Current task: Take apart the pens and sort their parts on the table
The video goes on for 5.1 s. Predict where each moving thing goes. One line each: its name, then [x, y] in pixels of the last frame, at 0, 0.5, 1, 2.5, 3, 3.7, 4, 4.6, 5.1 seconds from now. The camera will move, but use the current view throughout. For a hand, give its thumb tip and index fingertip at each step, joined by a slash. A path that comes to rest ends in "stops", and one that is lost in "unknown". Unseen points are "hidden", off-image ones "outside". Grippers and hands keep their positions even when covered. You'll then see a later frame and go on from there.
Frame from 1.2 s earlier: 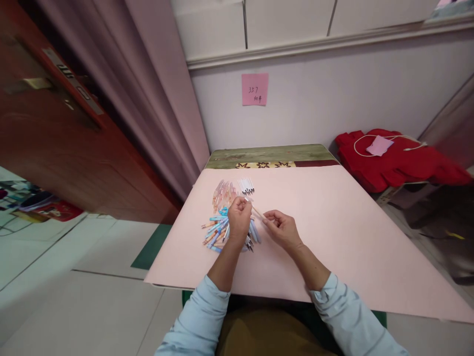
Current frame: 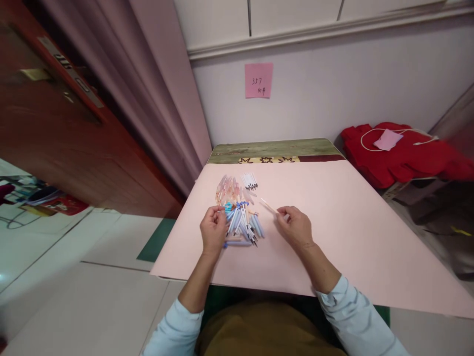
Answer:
pale pink pen barrel: [275, 212] [285, 216] [281, 217] [284, 221] [286, 222] [287, 222] [286, 221] [290, 226] [290, 226]
white pen refill: [264, 204] [275, 209] [273, 210] [276, 216] [276, 215] [277, 214] [276, 215] hidden hidden
orange patterned pen upper barrel: hidden hidden hidden [207, 238] [210, 234] [199, 223] [197, 224] [205, 224] [200, 219]
left hand: [225, 211]/[225, 211] [210, 225]/[210, 224] [201, 237]/[202, 237] [209, 238]/[209, 237] [210, 238]/[212, 236] [203, 229]/[201, 225] [201, 229]/[199, 228] [206, 229]/[208, 227] [203, 223]/[204, 222]
right hand: [280, 216]/[278, 215] [289, 219]/[288, 217] [285, 218]/[284, 217] [290, 223]/[292, 221] [294, 220]/[293, 220] [294, 220]/[294, 221] [290, 220]/[291, 220] [247, 221]/[243, 215] [252, 219]/[245, 212]

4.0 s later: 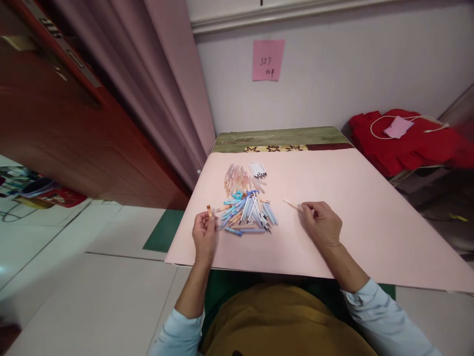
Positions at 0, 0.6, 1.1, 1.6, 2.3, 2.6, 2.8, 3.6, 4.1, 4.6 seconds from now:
orange patterned pen upper barrel: [210, 212] [218, 211] [213, 206] [216, 205] [212, 207] [215, 208] [219, 198] [229, 207] stops
left hand: [214, 216]/[212, 216] [220, 216]/[220, 214] [216, 210]/[216, 209] [219, 209]/[219, 208] [215, 210]/[215, 206] [221, 210]/[219, 208] [225, 202]/[224, 201] [230, 207]/[230, 207] [237, 212]/[237, 209] [232, 210]/[234, 211]
right hand: [305, 206]/[303, 206] [259, 208]/[255, 203] [265, 206]/[257, 199] [253, 216]/[253, 216] [268, 212]/[265, 213] [260, 219]/[259, 221] [254, 220]/[257, 223] [263, 209]/[262, 206] [246, 210]/[246, 209] [245, 213]/[247, 209]

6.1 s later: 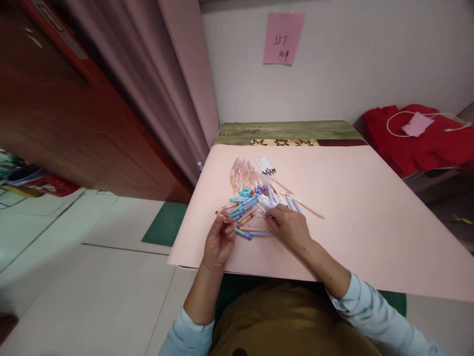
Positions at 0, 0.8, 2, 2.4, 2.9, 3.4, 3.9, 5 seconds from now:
orange patterned pen upper barrel: [222, 217] [228, 214] [272, 222] [272, 218] [236, 200] [240, 193] [246, 193] [276, 205]
left hand: [222, 215]/[224, 216] [228, 212]/[229, 211] [275, 216]/[273, 215] [276, 213]/[273, 218] [239, 199]/[240, 202] [244, 193]/[245, 198] [249, 192]/[249, 198] [279, 202]/[279, 205]
right hand: [269, 218]/[267, 218] [255, 213]/[258, 215] [281, 228]/[281, 235] [280, 219]/[286, 230] [292, 214]/[291, 217] [273, 221]/[277, 226] [276, 221]/[274, 225] [288, 207]/[286, 205]

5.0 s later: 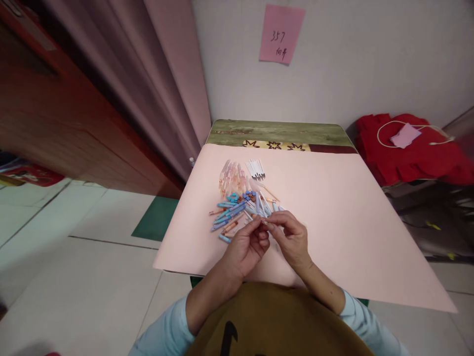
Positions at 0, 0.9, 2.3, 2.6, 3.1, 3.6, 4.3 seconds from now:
pale pink pen barrel: [298, 221] [298, 221] [298, 221] [298, 221] [295, 218] [295, 214] [274, 227]
white pen refill: [284, 210] [284, 210] [284, 210] [284, 210] [284, 210] [284, 203] [258, 218]
orange patterned pen upper barrel: [259, 221] [257, 214] [254, 220] [246, 212] [238, 207] [248, 211] [244, 213]
left hand: [262, 217]/[262, 220] [256, 211]/[260, 213] [255, 216]/[261, 221] [242, 211]/[245, 213] [235, 208]/[239, 208] [246, 211]/[250, 212] [249, 210]/[251, 214]
right hand: [269, 225]/[268, 223] [259, 229]/[254, 226] [288, 215]/[289, 226] [314, 215]/[317, 223] [306, 223]/[304, 220] [302, 222]/[303, 222] [281, 233]/[278, 229]

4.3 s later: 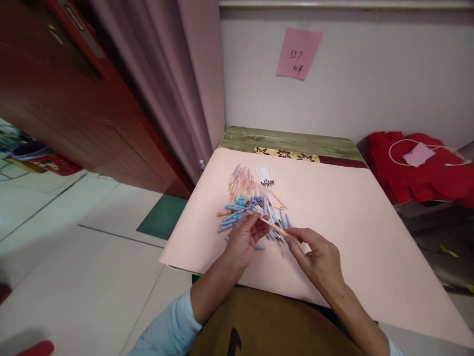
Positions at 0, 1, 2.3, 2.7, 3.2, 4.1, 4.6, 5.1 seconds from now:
pale pink pen barrel: [281, 232] [285, 231] [284, 232] [290, 236] [285, 238] [295, 252] [287, 259] [288, 266]
orange patterned pen upper barrel: [254, 215] [259, 218] [265, 220] [266, 222] [268, 223] [272, 228] [272, 238] [274, 241]
left hand: [258, 212]/[260, 216] [266, 215]/[265, 220] [271, 217]/[267, 220] [271, 218]/[268, 220] [277, 221]/[275, 225] [281, 230]/[280, 232] [281, 240]/[279, 243] [284, 250]/[283, 251]
right hand: [290, 238]/[287, 234] [291, 235]/[290, 234] [291, 237]/[293, 242] [290, 242]/[294, 235] [294, 242]/[290, 252] [288, 257]/[292, 249] [287, 264]/[284, 269] [286, 269]/[285, 271]

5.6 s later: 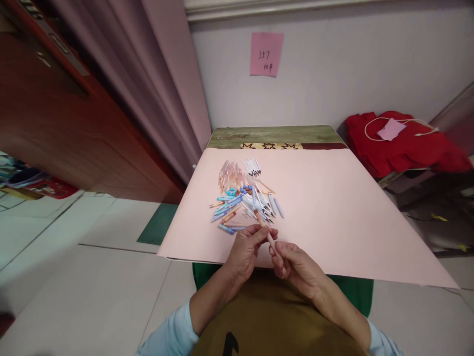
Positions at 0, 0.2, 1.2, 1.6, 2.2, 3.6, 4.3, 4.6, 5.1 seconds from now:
pale pink pen barrel: [273, 245] [276, 248] [289, 212] [287, 214] [280, 216] [280, 221] [278, 221] [281, 221] [296, 203]
orange patterned pen upper barrel: [261, 221] [263, 221] [283, 194] [278, 198] [266, 204] [264, 211] [262, 209] [267, 206] [290, 188]
small brown pen topper: hidden hidden [237, 189] [235, 186] [255, 198] [251, 199] [253, 199] [260, 198] [286, 176]
left hand: [269, 228]/[271, 232] [271, 229]/[273, 234] [238, 191]/[237, 191] [236, 185]/[234, 186] [255, 201]/[257, 199] [249, 204]/[255, 199] [255, 202]/[254, 193] [260, 200]/[260, 191] [244, 204]/[224, 181]
right hand: [275, 244]/[272, 254] [276, 244]/[272, 255] [290, 214]/[289, 213] [288, 216]/[287, 214] [285, 220]/[283, 217] [283, 224]/[280, 222] [281, 224]/[279, 219] [282, 222]/[280, 219] [299, 207]/[298, 206]

